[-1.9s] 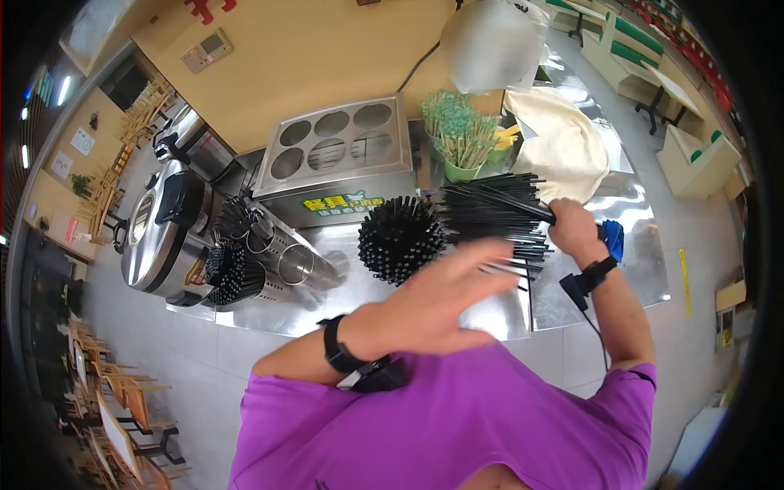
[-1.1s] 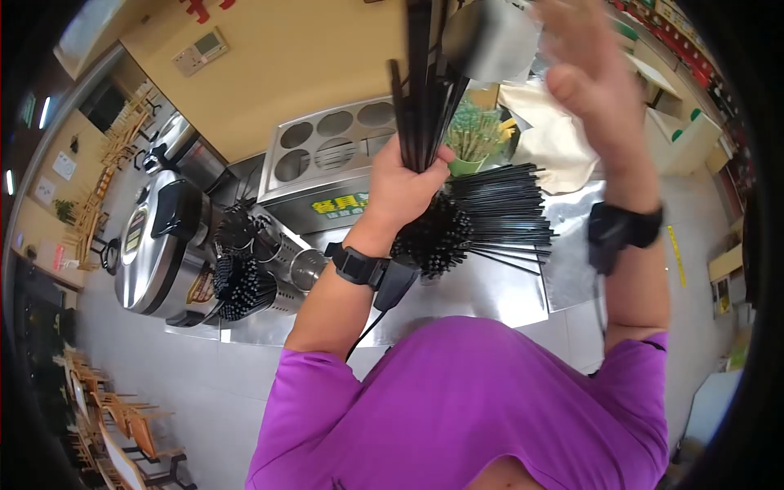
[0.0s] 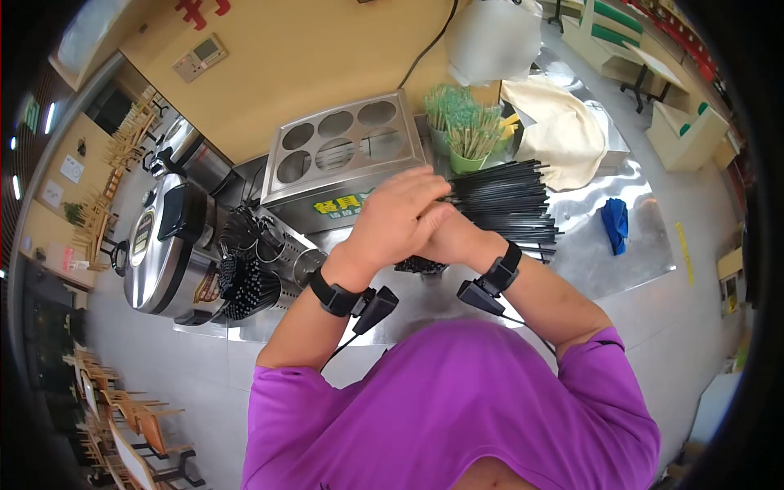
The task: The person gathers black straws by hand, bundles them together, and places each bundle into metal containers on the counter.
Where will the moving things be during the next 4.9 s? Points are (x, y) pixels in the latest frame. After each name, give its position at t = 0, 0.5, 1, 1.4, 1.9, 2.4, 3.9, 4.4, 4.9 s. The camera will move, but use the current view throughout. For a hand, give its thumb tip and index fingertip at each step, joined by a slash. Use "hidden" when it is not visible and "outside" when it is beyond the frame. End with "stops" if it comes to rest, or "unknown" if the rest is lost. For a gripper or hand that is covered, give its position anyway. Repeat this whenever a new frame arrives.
perforated steel holder full of black straws: (423, 262) (423, 262) (416, 244) (421, 249) (427, 243) (340, 182) (371, 69) (370, 84) (373, 98)
left hand: (446, 216)/(445, 194) (450, 232)/(451, 201) (414, 285)/(384, 209) (432, 287)/(412, 221) (444, 280)/(432, 240) (385, 224)/(369, 192) (384, 91)/(372, 72) (386, 107)/(370, 88) (389, 122)/(370, 106)
right hand: (401, 242)/(392, 222) (457, 269)/(464, 189) (441, 280)/(431, 199) (432, 293)/(430, 218) (435, 284)/(443, 220) (468, 287)/(479, 265) stops

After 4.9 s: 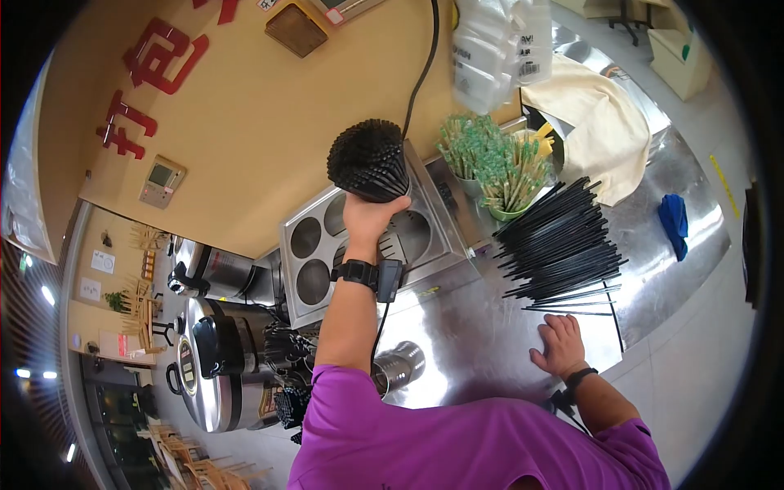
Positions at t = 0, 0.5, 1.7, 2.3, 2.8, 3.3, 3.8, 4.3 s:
perforated steel holder full of black straws: (293, 403) (293, 403) (312, 411) (300, 428) (228, 318) (293, 199) stops
left hand: (405, 199)/(375, 179) (398, 211)/(374, 185) (353, 404)/(331, 397) (333, 425)/(308, 418) (263, 324)/(234, 310) (316, 203)/(296, 195) (332, 208)/(306, 195) (332, 217)/(312, 196)

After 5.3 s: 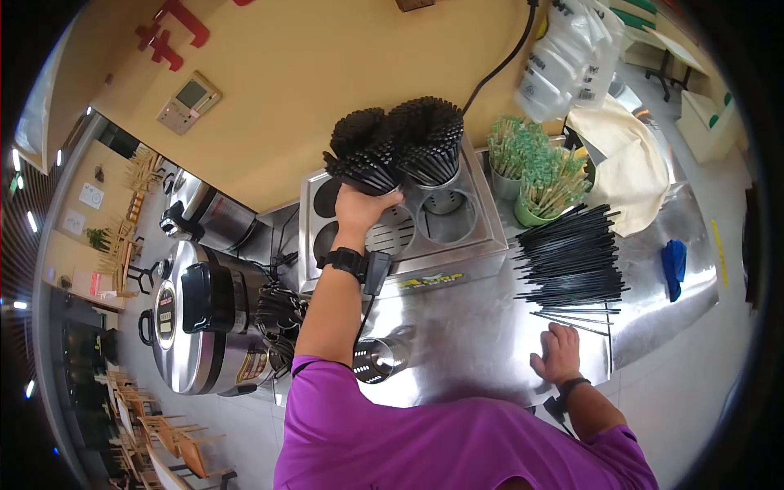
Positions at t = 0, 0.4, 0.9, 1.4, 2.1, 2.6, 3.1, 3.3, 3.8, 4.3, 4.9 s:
perforated steel holder full of black straws: (370, 168) (364, 174) (392, 187) stops
left hand: (400, 198)/(367, 174) (390, 196)/(361, 159) (384, 175)/(349, 133) (389, 186)/(366, 120) (382, 150)/(382, 113) (374, 132)/(379, 121) (376, 136)/(385, 127) (378, 135)/(386, 127) (381, 134)/(381, 126) (455, 156)/(409, 105) (467, 123)/(431, 91)

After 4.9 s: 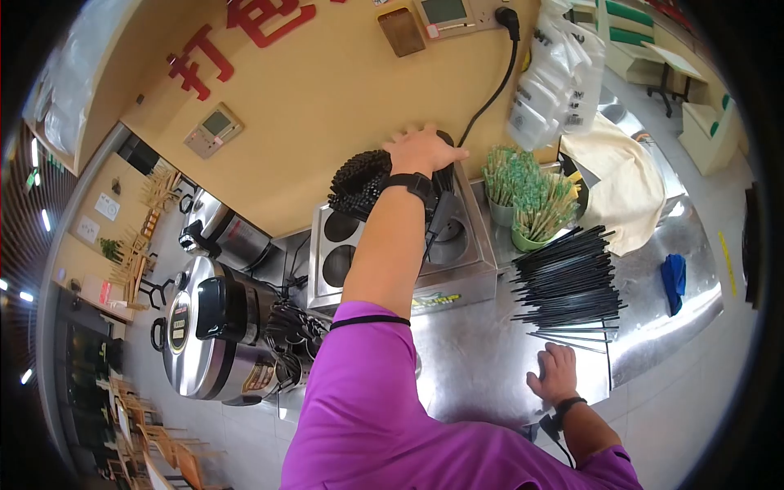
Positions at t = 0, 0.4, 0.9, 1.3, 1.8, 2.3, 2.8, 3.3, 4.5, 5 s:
perforated steel cup: (382, 372) (382, 372) (382, 372) (382, 372) (382, 372) (377, 367) (449, 347) (458, 347) stops
thick bundle of black straws: hidden hidden hidden hidden hidden hidden (574, 319) (578, 316) (597, 339) (591, 362)
left hand: (458, 155)/(428, 127) (451, 164)/(442, 139) (441, 147)/(428, 139) (452, 156)/(432, 136) (461, 184)/(435, 133) (396, 396)/(380, 386) (468, 377)/(463, 365) (492, 417)/(485, 415) (558, 366)/(577, 325) (559, 367)/(577, 352)
right hand: (532, 376)/(543, 356) (532, 377)/(543, 357) (532, 377)/(542, 356) (531, 377)/(542, 355) (532, 376)/(542, 357) (531, 377)/(541, 366) (560, 369)/(564, 330) (572, 353)/(573, 298) (608, 380)/(630, 349) (605, 380)/(615, 349)

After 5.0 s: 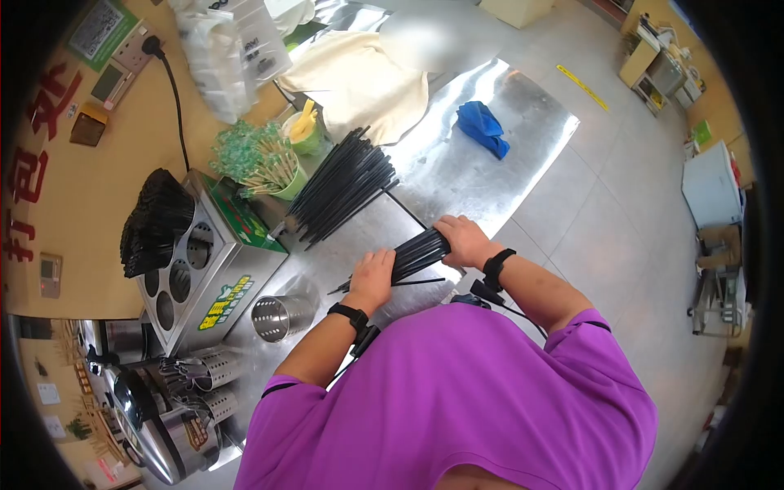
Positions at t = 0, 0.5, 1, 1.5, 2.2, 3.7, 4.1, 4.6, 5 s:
thick bundle of black straws: (410, 256) (423, 300) (425, 305) (391, 285) (346, 299) (326, 330) (304, 363) (317, 384) (313, 381)
left hand: (383, 278)/(392, 255) (401, 300)/(405, 293) (406, 309)/(408, 300) (384, 293)/(378, 277) (376, 297)/(365, 275) (369, 348)/(365, 336) (344, 332)/(333, 313) (367, 352)/(362, 316) (353, 386)/(346, 341)
right hand: (447, 261)/(436, 228) (458, 291)/(470, 274) (458, 283)/(453, 297) (412, 260)/(407, 267) (342, 326)/(328, 301) (351, 430)/(230, 301) (335, 432)/(217, 365) (355, 464)/(243, 404) (317, 427)/(274, 398)

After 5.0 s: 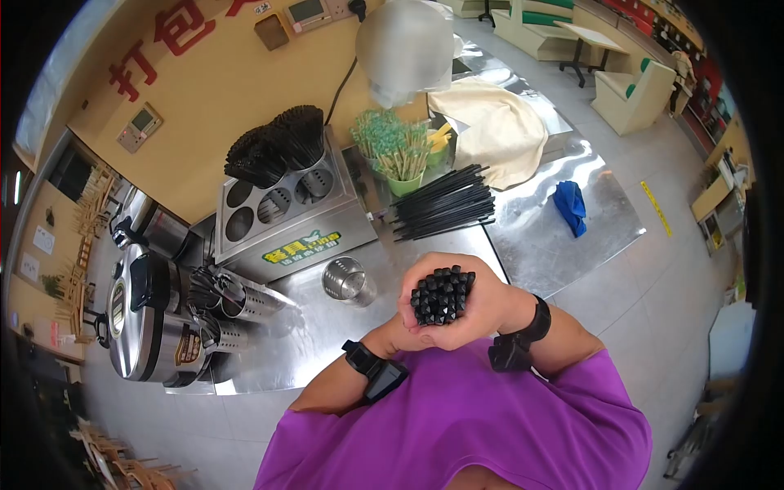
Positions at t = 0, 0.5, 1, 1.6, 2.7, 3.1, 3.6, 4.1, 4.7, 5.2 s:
thick bundle of black straws: (439, 300) (448, 270) (429, 269) (429, 279) (424, 270) (323, 231) (329, 257) (330, 269) (323, 268) (323, 268)
left hand: (436, 339)/(450, 298) (452, 327)/(445, 281) (440, 312)/(440, 302) (414, 304)/(412, 289) (424, 298)/(410, 282) (337, 310)/(312, 303) (331, 339)/(323, 337) (345, 282)/(313, 265) (354, 317)/(315, 308) (380, 355)/(343, 331)
right hand: (425, 341)/(404, 297) (423, 293)/(419, 243) (410, 321)/(397, 210) (438, 341)/(397, 229) (390, 291)/(388, 249) (296, 242)/(295, 217) (310, 268)/(310, 251) (321, 284)/(321, 261) (393, 270)/(388, 234) (463, 226)/(449, 193)

